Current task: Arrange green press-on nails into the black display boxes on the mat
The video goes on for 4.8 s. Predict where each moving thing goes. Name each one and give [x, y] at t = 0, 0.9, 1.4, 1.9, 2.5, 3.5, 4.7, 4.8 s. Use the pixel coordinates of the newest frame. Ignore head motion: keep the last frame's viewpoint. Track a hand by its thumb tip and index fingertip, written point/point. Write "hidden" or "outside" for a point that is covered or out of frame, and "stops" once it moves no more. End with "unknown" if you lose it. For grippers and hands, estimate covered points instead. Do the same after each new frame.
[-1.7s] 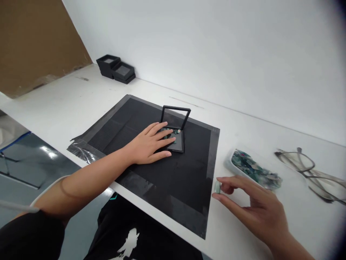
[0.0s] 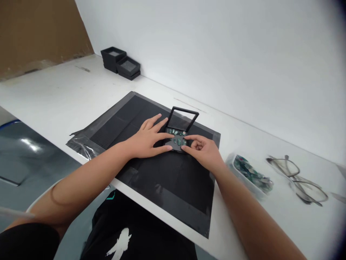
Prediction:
clear plastic tub of green nails: [250, 176] [250, 176] [250, 176] [250, 176] [243, 185] [240, 192] stops
glittery green press-on nail: hidden hidden hidden hidden hidden hidden [258, 194] [266, 193]
left hand: [172, 149]/[174, 136] [168, 146]/[171, 136] [169, 145]/[171, 133] [172, 143]/[171, 128] [237, 196]/[238, 183] [229, 220]/[223, 202] [232, 220]/[223, 199] [232, 222]/[226, 200]

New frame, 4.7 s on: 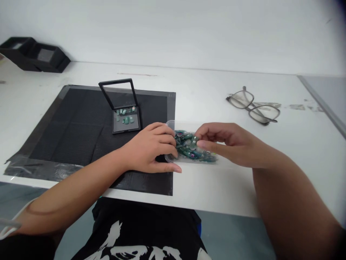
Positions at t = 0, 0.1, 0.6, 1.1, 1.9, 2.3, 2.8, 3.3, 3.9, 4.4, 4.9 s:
black display box with clear window: [124, 108] [124, 108] [124, 108] [124, 108] [124, 108] [124, 108] [124, 108] [124, 108] [124, 108] [124, 108] [127, 117]
clear plastic tub of green nails: [192, 145] [192, 145] [192, 146] [192, 146] [191, 143] [200, 119] stops
glittery green press-on nail: [195, 140] [198, 136] [189, 137] [200, 130] hidden hidden hidden [181, 171] [197, 136] [204, 118] [184, 122]
left hand: [180, 174]/[176, 158] [180, 175]/[178, 158] [185, 151]/[182, 139] [187, 152]/[178, 144] [179, 152]/[189, 145] [176, 155]/[186, 154] [179, 160]/[188, 162] [184, 168]/[178, 164] [174, 155]/[183, 160] [71, 86]/[65, 71] [105, 100]/[99, 82]
right hand: [197, 146]/[199, 149] [200, 143]/[201, 146] [193, 139]/[190, 145] [204, 132]/[201, 134] [186, 153]/[182, 154] [188, 155]/[187, 149] [190, 147]/[184, 136] [185, 177]/[170, 162] [185, 158]/[179, 146] [202, 124]/[207, 116] [184, 129]/[180, 114]

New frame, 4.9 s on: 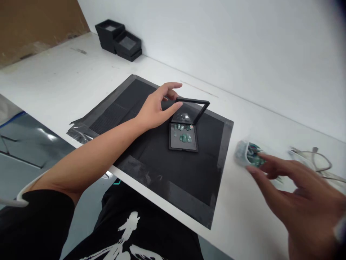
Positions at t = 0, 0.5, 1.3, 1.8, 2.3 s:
black display box with clear window: [184, 126] [186, 127] [188, 129] [189, 140] [188, 141]
glittery green press-on nail: [256, 161] [194, 139] [196, 142] hidden hidden
left hand: [181, 105]/[183, 87] [183, 110]/[190, 98] [184, 115]/[190, 105] [181, 135]/[191, 134] [182, 162]/[190, 143]
right hand: [249, 167]/[258, 153] [194, 143]/[194, 135] [201, 139]/[202, 126] [207, 143]/[204, 133] [194, 156]/[193, 153]

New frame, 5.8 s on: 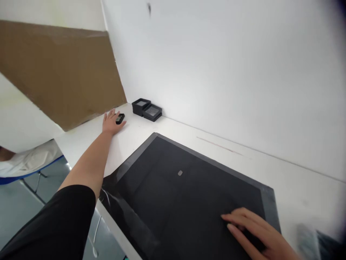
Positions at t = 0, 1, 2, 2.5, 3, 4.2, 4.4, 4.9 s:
black display box with clear window: [153, 110] [153, 110] [162, 116] [263, 205] [276, 243] outside outside outside
left hand: [125, 121]/[119, 113] [177, 150]/[174, 141] [165, 122]/[164, 117] [256, 210]/[264, 203] outside/[273, 251] outside/[321, 247] unknown
right hand: [230, 229]/[223, 216] [233, 238]/[219, 221] [228, 227]/[217, 219] [271, 224]/[270, 215] [284, 246]/[295, 239] outside/[300, 236] outside outside

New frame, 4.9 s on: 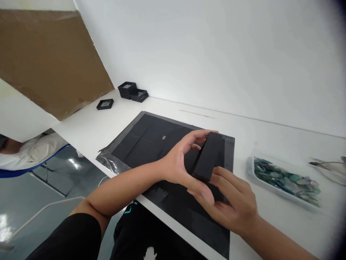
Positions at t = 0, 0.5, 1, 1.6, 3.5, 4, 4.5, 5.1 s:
black display box with clear window: [204, 157] [227, 177] [214, 195] [214, 194] [194, 150] [190, 154] [196, 150] [198, 145]
left hand: [205, 206]/[214, 132] [204, 239]/[239, 139] [218, 250]/[253, 161] [216, 243]/[253, 162] [187, 143]/[185, 139] [189, 139]/[189, 130] [203, 165]/[205, 162] [206, 174]/[214, 160]
right hand: [195, 187]/[199, 183] [224, 189]/[218, 195] [232, 185]/[228, 208] [222, 189]/[217, 191] unknown

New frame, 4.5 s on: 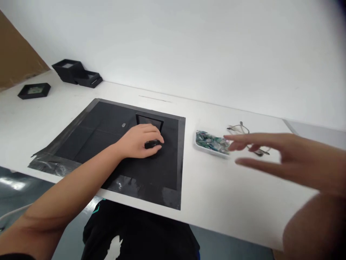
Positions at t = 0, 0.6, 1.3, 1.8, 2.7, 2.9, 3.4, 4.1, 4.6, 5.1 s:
black display box with clear window: [150, 132] [151, 127] [151, 127] [151, 127] [148, 128] [151, 131] [167, 138] stops
small green press-on nail: hidden hidden hidden hidden [223, 139] [244, 134] [232, 147] [173, 157] [164, 144] [157, 137]
left hand: [158, 145]/[160, 142] [162, 153]/[169, 139] [161, 152]/[167, 140] [159, 146]/[164, 139] [158, 143]/[158, 137] [158, 149]/[161, 138] [168, 174]/[180, 161] [177, 168]/[176, 154] [161, 142]/[164, 136] [158, 139]/[156, 134]

